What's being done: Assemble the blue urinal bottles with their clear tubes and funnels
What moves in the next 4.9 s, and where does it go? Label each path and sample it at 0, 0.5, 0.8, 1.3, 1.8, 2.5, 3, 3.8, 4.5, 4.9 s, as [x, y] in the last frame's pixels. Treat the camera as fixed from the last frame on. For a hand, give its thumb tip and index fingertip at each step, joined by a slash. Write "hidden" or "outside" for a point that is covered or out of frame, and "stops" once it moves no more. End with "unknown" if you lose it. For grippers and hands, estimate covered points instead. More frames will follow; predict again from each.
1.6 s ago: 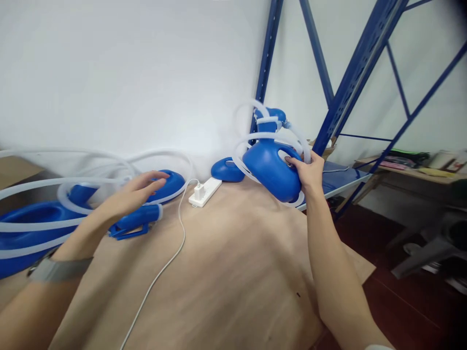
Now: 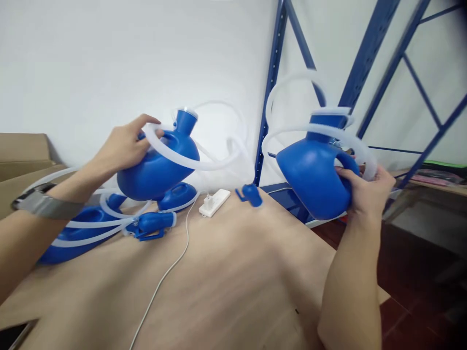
blue urinal bottle: [318, 175] [258, 205] [255, 209] stops
clear corrugated tube: [321, 129] [251, 185] [250, 193] stops
blue urinal bottle: [158, 165] [64, 184] [96, 196] [166, 246] [147, 253] [164, 241] stops
blue funnel with handle: [251, 194] [8, 340] [70, 305] [77, 332] [148, 337] [151, 334] [174, 280] [174, 291] [181, 280] [175, 283]
clear corrugated tube: [215, 151] [71, 207] [102, 226] [177, 266] [187, 246] [195, 230] [210, 222] [219, 227] [234, 228] [241, 233]
clear lid with strap: hidden hidden hidden hidden outside outside [149, 288] [147, 303] [153, 296] [148, 294]
left hand: [162, 130]/[159, 125] [30, 123]/[40, 117] [70, 163]/[75, 155] [152, 215]/[153, 200] [150, 237]/[157, 221] [148, 271]/[144, 284] [155, 300]/[155, 267] [154, 305]/[155, 274] [157, 298]/[161, 278] [152, 302]/[158, 272]
right hand: [337, 164]/[349, 162] [259, 191]/[261, 183] [249, 198]/[261, 181] [209, 239]/[210, 209] unknown

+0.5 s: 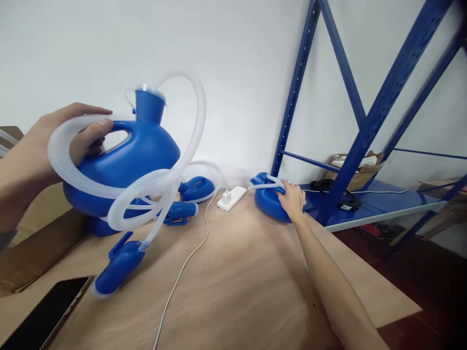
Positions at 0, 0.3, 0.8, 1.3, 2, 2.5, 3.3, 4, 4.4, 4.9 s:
blue urinal bottle: [123, 170] [138, 183] [190, 232] [171, 238] [184, 229] stops
blue funnel with handle: [120, 267] [136, 260] [136, 283] [181, 302] [181, 302] [198, 261] [198, 271] [203, 263] [199, 264] [196, 265]
clear corrugated tube: [150, 185] [157, 204] [212, 244] [216, 230] [219, 219] [231, 214] [238, 219] [253, 221] [261, 226] [259, 225]
clear lid with strap: hidden hidden hidden [157, 317] [162, 333] [178, 264] [178, 276] [182, 271] [178, 269] [175, 270]
left hand: [115, 121]/[112, 117] [129, 154]/[128, 148] [187, 202]/[184, 189] [182, 221]/[184, 208] [180, 249]/[175, 260] [185, 274]/[182, 248] [184, 278]/[185, 252] [185, 274]/[187, 258] [181, 276]/[185, 253] [181, 276]/[185, 256]
right hand: [277, 189]/[279, 182] [266, 195]/[279, 180] [234, 228]/[232, 202] unknown

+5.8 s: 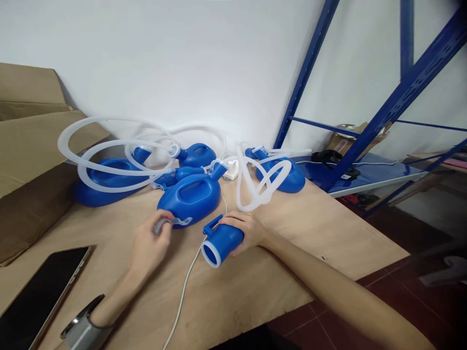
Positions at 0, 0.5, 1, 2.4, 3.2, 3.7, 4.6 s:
blue funnel with handle: [223, 242] [219, 227] [217, 231] [212, 229] [196, 232] [196, 228] [200, 232]
clear corrugated tube: [260, 182] [266, 182] [266, 181] [270, 186] [262, 186] [262, 184] [270, 186]
clear lid with strap: [162, 225] hidden hidden [184, 250] stops
white plastic ring: [211, 255] [204, 233] [201, 238] [187, 244] hidden hidden hidden
left hand: [168, 224]/[173, 223] [191, 240]/[198, 231] [205, 249]/[205, 248] [197, 245]/[195, 219] [193, 239]/[191, 221] [191, 237]/[190, 222] [193, 241]/[189, 222]
right hand: [223, 253]/[217, 220] [216, 241]/[218, 208] [214, 242]/[214, 214] [210, 242]/[211, 209] [221, 222]/[216, 220] [227, 215]/[222, 215] [216, 238]/[224, 230]

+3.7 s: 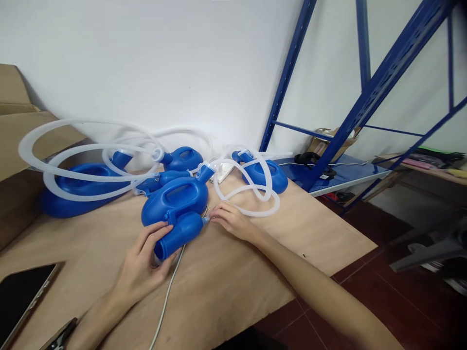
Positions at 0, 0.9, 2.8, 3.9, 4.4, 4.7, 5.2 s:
blue urinal bottle: [175, 199] [175, 199] [175, 199] [177, 212] [176, 212] [177, 211] [179, 211]
blue funnel with handle: [179, 234] [183, 238] [113, 212] [97, 225] stops
left hand: [174, 244]/[172, 228] [176, 247]/[172, 228] [118, 210]/[103, 211] [165, 231]/[154, 200] [173, 232]/[150, 199] [174, 231]/[152, 200] [176, 231]/[154, 200]
right hand: [212, 218]/[207, 218] [201, 243]/[210, 234] [190, 182]/[185, 168] [176, 168]/[180, 174] [194, 139]/[194, 149] [197, 137]/[197, 147] [203, 134]/[199, 143]

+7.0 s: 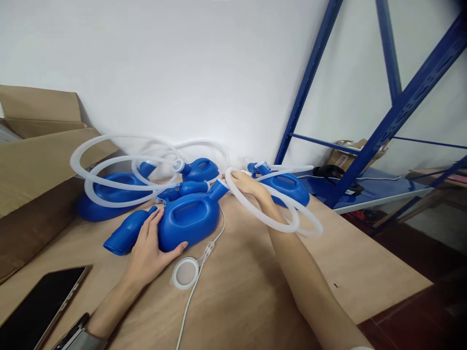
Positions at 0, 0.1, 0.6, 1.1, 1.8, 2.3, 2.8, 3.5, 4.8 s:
blue funnel with handle: [126, 232] [126, 232] [126, 232] [126, 232] [126, 232] [126, 232] [126, 232] [126, 232] [134, 225]
clear corrugated tube: [271, 202] [279, 197] [276, 196] [276, 196] [276, 196] [276, 196] [275, 206] [277, 231] [277, 231]
white plastic ring: [185, 273] [185, 273] [185, 273] [185, 273] [185, 273] [185, 273] [185, 273] [185, 273] [202, 238]
white plastic ring: [223, 184] [223, 184] [221, 183] [223, 184] [225, 185] [235, 198] [245, 213] [250, 244] [250, 244]
right hand: [223, 177]/[225, 182] [231, 173]/[226, 165] [218, 188]/[223, 188] [211, 180]/[223, 190] [213, 178]/[223, 186] unknown

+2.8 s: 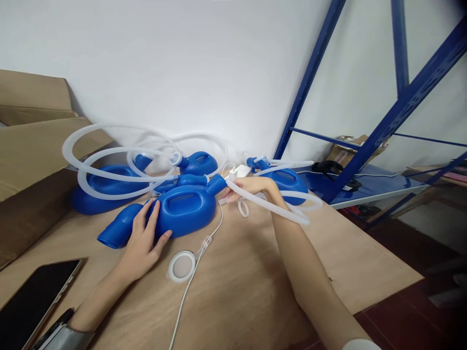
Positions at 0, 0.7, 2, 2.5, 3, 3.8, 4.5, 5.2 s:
blue funnel with handle: [120, 227] [120, 227] [129, 218] [140, 225] [169, 251] [188, 242] [188, 254] [183, 242]
clear corrugated tube: [273, 200] [274, 225] stops
white plastic ring: [182, 265] [182, 265] [199, 232] [200, 234] [194, 249] [221, 230] [218, 246] [210, 232]
white plastic ring: [243, 207] [247, 238] stops
left hand: [169, 229]/[158, 199] [176, 230]/[158, 199] [138, 221]/[120, 209] [153, 232]/[140, 213] [180, 255]/[188, 243] [184, 252]/[174, 222] [186, 262]/[176, 237] [184, 249]/[175, 223]
right hand: [226, 203]/[225, 196] [194, 234]/[192, 235] [196, 242]/[203, 238] [197, 248]/[198, 217] [185, 279]/[184, 238] [215, 233]/[208, 216] [199, 261]/[200, 228] [200, 241]/[201, 211]

